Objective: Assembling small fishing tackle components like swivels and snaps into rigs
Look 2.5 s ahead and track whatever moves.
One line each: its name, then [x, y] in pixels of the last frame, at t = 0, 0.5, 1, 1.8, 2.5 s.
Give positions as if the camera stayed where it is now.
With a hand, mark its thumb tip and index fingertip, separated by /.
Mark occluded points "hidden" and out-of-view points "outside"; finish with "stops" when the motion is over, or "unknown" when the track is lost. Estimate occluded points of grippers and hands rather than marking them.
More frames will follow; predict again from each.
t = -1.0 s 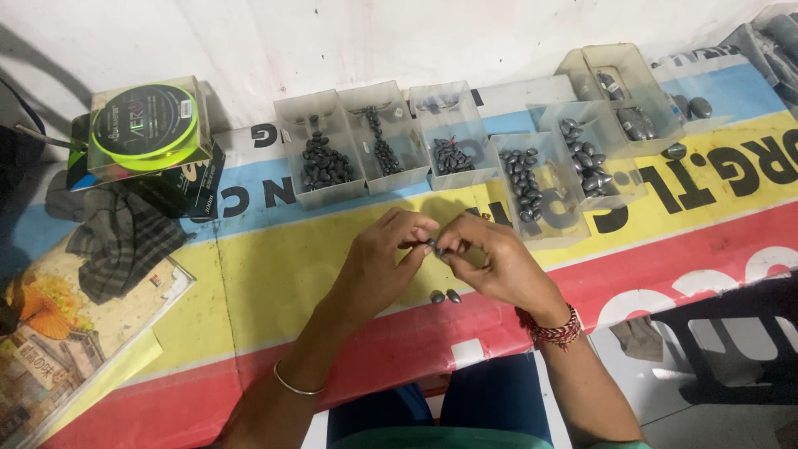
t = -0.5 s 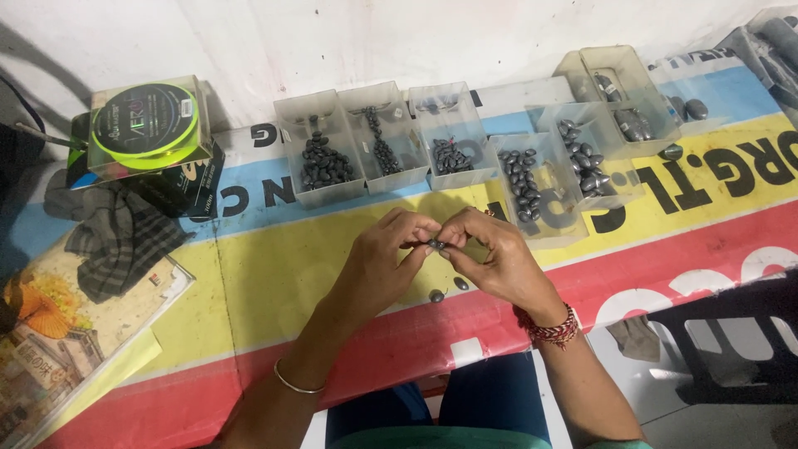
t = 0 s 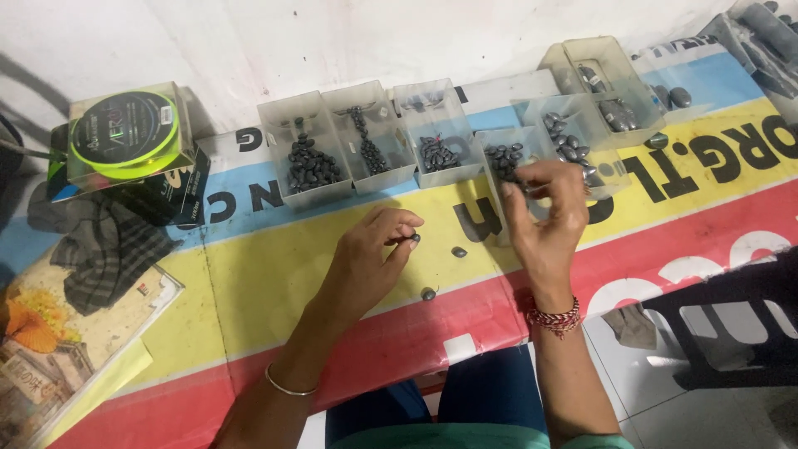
grey oval lead sinker: [459, 252] hidden hidden [435, 240] [433, 244]
right hand: [504, 182]/[512, 181] [443, 266]/[438, 255] [445, 258]/[439, 247] [433, 249]/[433, 235] [437, 247]/[435, 236]

